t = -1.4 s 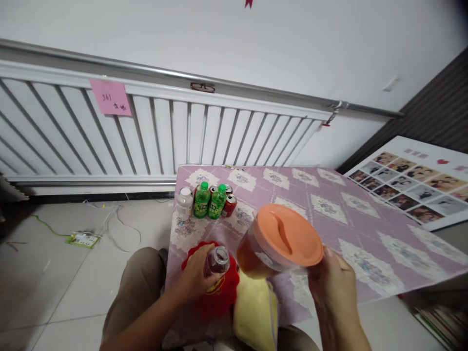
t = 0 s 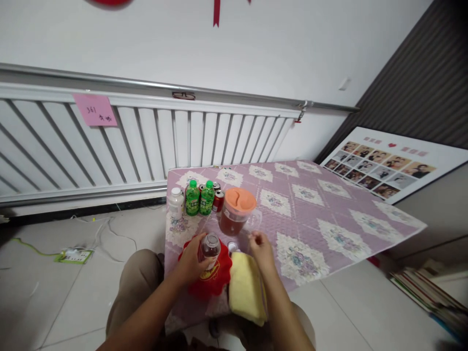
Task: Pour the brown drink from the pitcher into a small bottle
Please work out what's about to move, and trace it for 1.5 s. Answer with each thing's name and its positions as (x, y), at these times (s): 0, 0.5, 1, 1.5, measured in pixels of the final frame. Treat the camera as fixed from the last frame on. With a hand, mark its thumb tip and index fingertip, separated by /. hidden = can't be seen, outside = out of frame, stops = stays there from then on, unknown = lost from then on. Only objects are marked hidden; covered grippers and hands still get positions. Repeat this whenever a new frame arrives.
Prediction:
white bottle cap: (233, 247) (235, 243) (237, 239) (216, 234)
right hand: (248, 234)/(249, 234) (226, 240)/(229, 233) (233, 239)/(235, 231) (213, 235)/(218, 228)

